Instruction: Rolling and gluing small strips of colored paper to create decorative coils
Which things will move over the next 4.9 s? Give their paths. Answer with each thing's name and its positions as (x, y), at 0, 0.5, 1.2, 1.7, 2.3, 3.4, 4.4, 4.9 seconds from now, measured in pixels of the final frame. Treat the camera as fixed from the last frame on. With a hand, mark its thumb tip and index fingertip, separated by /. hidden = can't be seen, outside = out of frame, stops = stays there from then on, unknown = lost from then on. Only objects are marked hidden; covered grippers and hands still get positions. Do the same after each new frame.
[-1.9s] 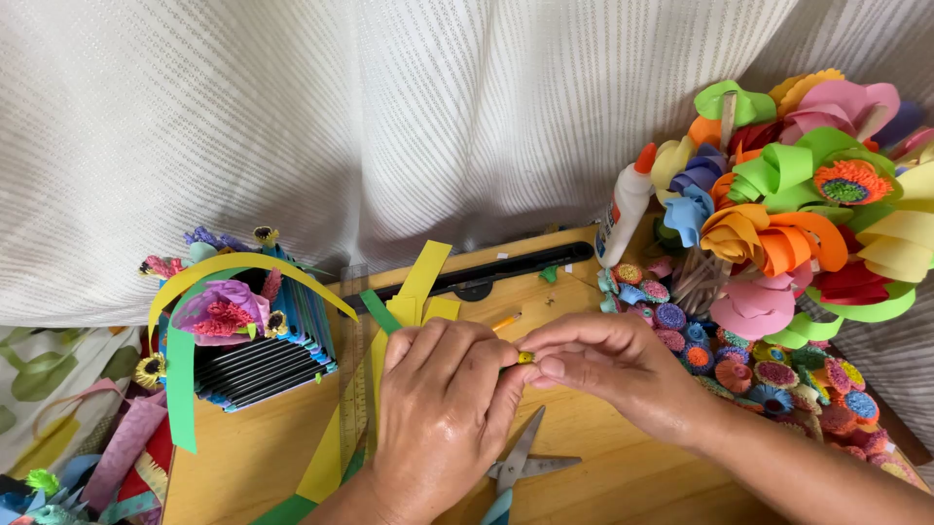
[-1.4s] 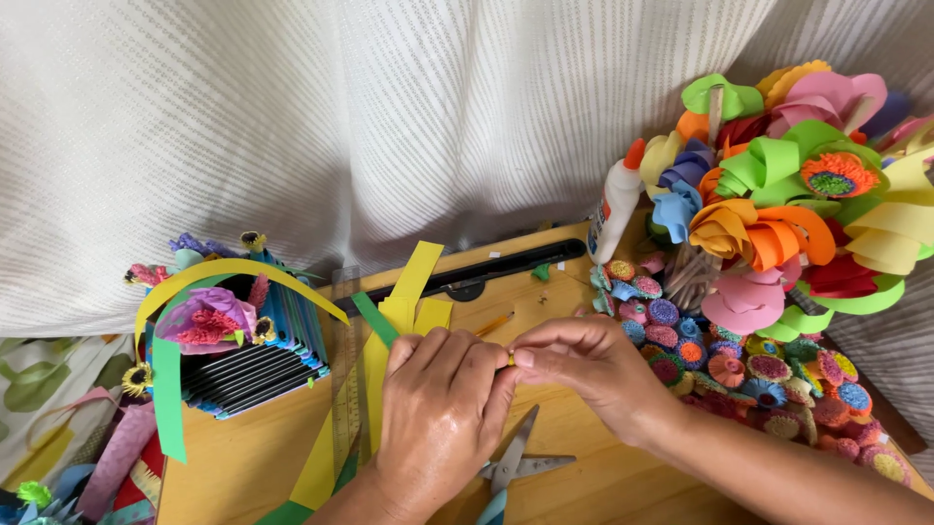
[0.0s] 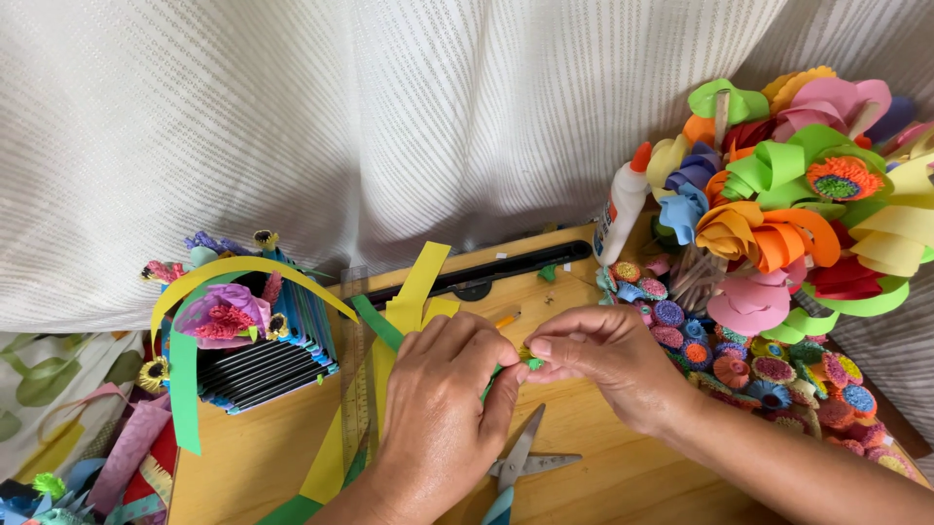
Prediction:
green fringed paper strip coil with yellow center: (531, 360) (534, 371) (542, 373) (543, 374) (537, 372) (540, 375) (536, 390) (533, 392)
right hand: (539, 346)/(529, 340) (537, 358)/(525, 356) (553, 367)/(531, 361) (553, 367)/(530, 361) (548, 363)/(538, 358) (531, 393)/(533, 376) (542, 403)/(544, 389) (538, 404)/(535, 386)

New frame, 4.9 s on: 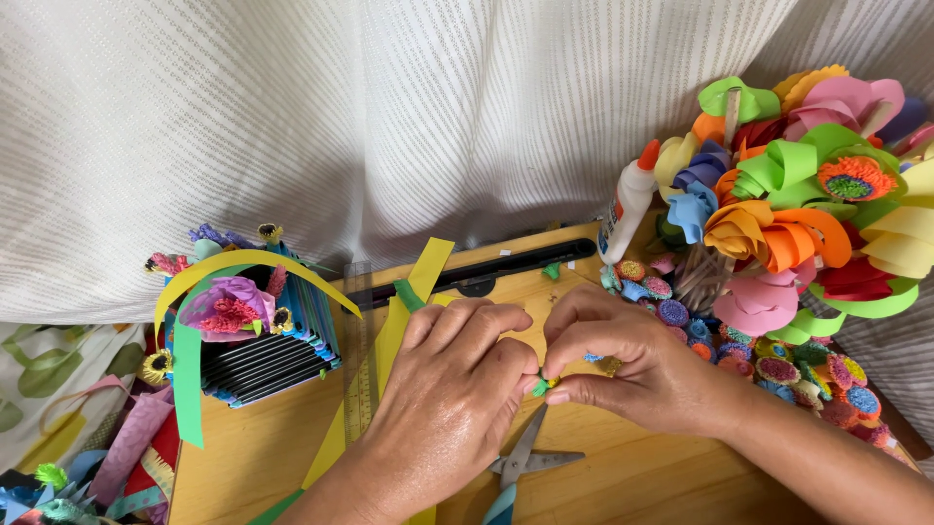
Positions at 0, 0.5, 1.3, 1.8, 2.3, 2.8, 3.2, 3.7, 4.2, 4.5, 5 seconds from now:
green fringed paper strip coil with yellow center: (541, 385) (541, 382) (533, 355) (524, 364) (545, 372) (544, 365) (545, 374) (558, 391) (559, 393) (559, 387) (558, 374)
left hand: (524, 367)/(521, 372) (531, 368)/(520, 371) (526, 360)/(514, 349) (518, 354)/(510, 349) (538, 361)/(540, 362) (535, 359)/(527, 366) (528, 364)/(518, 376) (548, 381)/(549, 372) (549, 387)/(557, 377) (551, 383)/(542, 378) (553, 372)/(542, 373)
right hand: (547, 397)/(544, 379) (541, 394)/(548, 374) (548, 360)/(552, 273) (538, 381)/(553, 295) (537, 381)/(530, 346) (544, 372)/(533, 344) (546, 383)/(534, 355) (559, 414)/(540, 369) (561, 420)/(543, 347) (563, 392)/(538, 361) (553, 382)/(537, 355)

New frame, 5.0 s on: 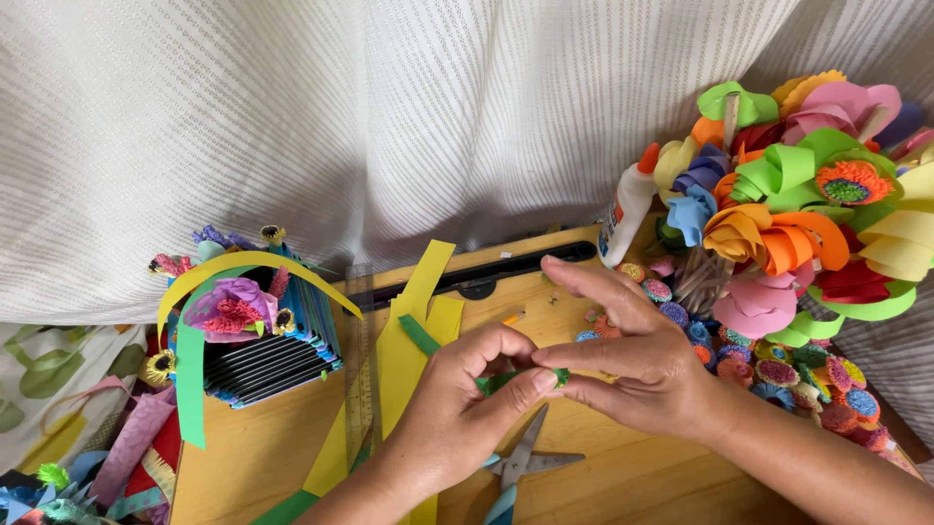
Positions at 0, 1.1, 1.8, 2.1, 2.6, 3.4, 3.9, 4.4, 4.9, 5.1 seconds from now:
green fringed paper strip coil with yellow center: (559, 376) (558, 400) (553, 388) (557, 390) (547, 376) (563, 416) (539, 393) (544, 389) (547, 388) (554, 404)
left hand: (554, 374)/(543, 375) (547, 393)/(554, 375) (548, 387)/(537, 379) (551, 388)/(537, 385) (539, 377)/(528, 382) (549, 405)/(554, 385) (540, 401)/(550, 381) (545, 399)/(540, 383) (538, 389)/(521, 396) (540, 398)/(524, 407)
right hand: (554, 384)/(538, 357) (557, 419)/(539, 384) (555, 391)/(531, 358) (553, 393)/(530, 369) (551, 378)/(535, 356) (562, 427)/(548, 404) (555, 402)/(538, 371) (553, 392)/(535, 373) (555, 389)/(537, 373) (563, 404)/(541, 385)

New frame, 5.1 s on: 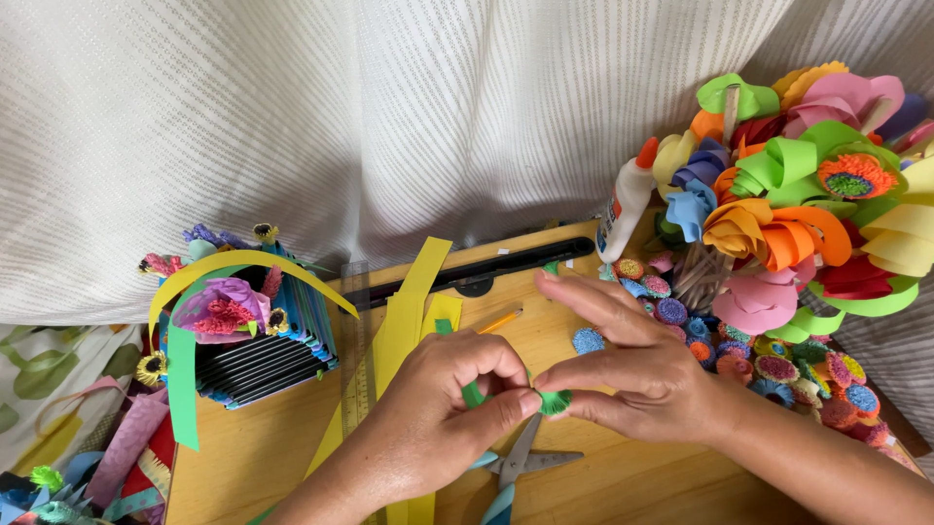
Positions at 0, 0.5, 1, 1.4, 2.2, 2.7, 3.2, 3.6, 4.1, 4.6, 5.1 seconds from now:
green fringed paper strip coil with yellow center: (553, 403) (553, 408) (554, 400) (547, 379) (558, 421) (551, 398) (558, 398) (548, 378) (551, 389) stops
left hand: (539, 397)/(522, 406) (548, 405)/(561, 397) (552, 391)/(537, 385) (536, 380)/(532, 380) (549, 411)/(557, 399) (547, 403)/(544, 383) (556, 392)/(529, 390) (537, 381)/(522, 381) (533, 381)/(523, 387) (539, 402)/(556, 388) (548, 387)/(535, 383)
right hand: (562, 403)/(540, 384) (564, 415)/(546, 353) (556, 389)/(534, 369) (552, 380)/(535, 356) (572, 422)/(542, 401) (552, 417)/(536, 362) (551, 398)/(528, 375) (552, 380)/(532, 357) (556, 391)/(535, 371) (558, 407)/(541, 363) (562, 392)/(535, 369)

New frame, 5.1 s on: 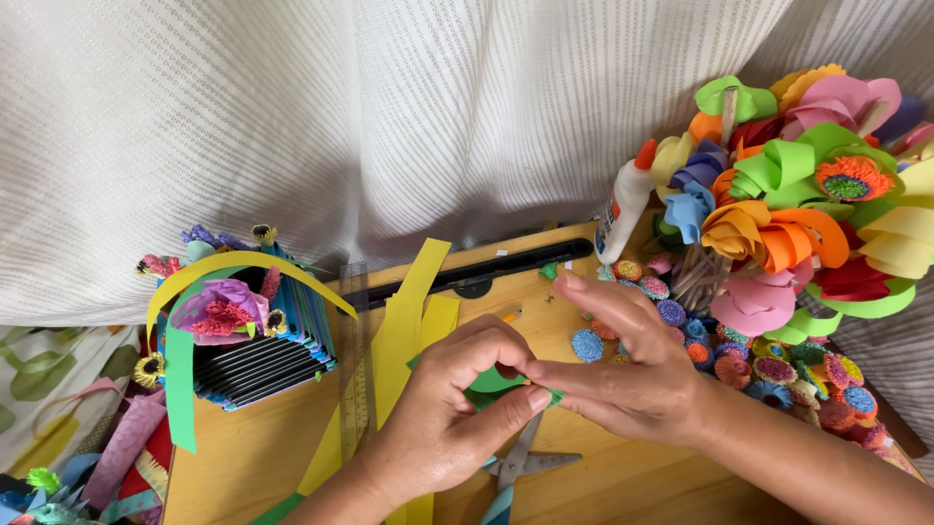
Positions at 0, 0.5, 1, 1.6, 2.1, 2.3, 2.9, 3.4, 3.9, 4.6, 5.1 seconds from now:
green fringed paper strip coil with yellow center: (553, 397) (546, 376) (546, 377) (554, 412) (546, 390) (545, 379) (543, 383) (545, 382) (551, 393) (542, 393) (539, 376)
left hand: (547, 388)/(534, 384) (538, 376)/(527, 377) (529, 371)/(517, 382) (541, 399)/(552, 407) (531, 380)/(521, 382) (538, 377)/(541, 373) (535, 389)/(521, 384) (532, 376)/(528, 375) (537, 381)/(528, 383) (536, 388)/(529, 375) (533, 381)/(525, 376)
right hand: (561, 393)/(534, 370) (558, 377)/(535, 357) (555, 376)/(536, 358) (558, 406)/(534, 391) (550, 386)/(527, 361) (552, 380)/(532, 357) (551, 384)/(530, 359) (555, 381)/(532, 361) (557, 396)/(538, 372) (549, 396)/(526, 358) (555, 377)/(532, 354)

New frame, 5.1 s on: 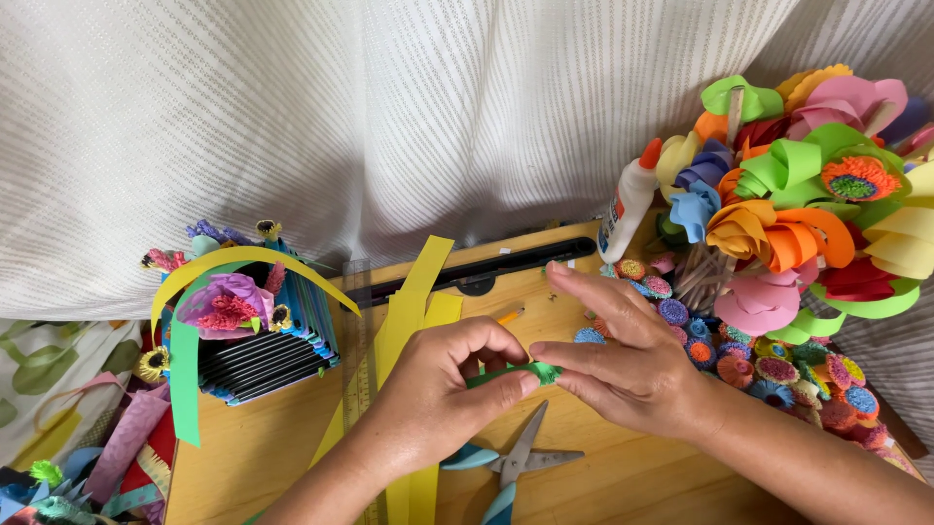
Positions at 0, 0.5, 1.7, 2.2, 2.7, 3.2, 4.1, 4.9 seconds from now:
green fringed paper strip coil with yellow center: (543, 373) (544, 373) (547, 383) (558, 386) (551, 374) (556, 391) (556, 390) (548, 371)
left hand: (536, 379)/(529, 373) (529, 372)/(511, 385) (543, 383)/(542, 366) (552, 381)/(538, 371) (538, 373)/(522, 382) (541, 380)/(526, 388) (545, 381)/(537, 374) (530, 370)/(508, 380)
right hand: (559, 375)/(536, 351) (556, 374)/(537, 353) (557, 389)/(539, 351) (564, 384)/(535, 363) (558, 375)/(537, 357) (567, 395)/(540, 371) (555, 391)/(538, 357) (556, 372)/(536, 352)

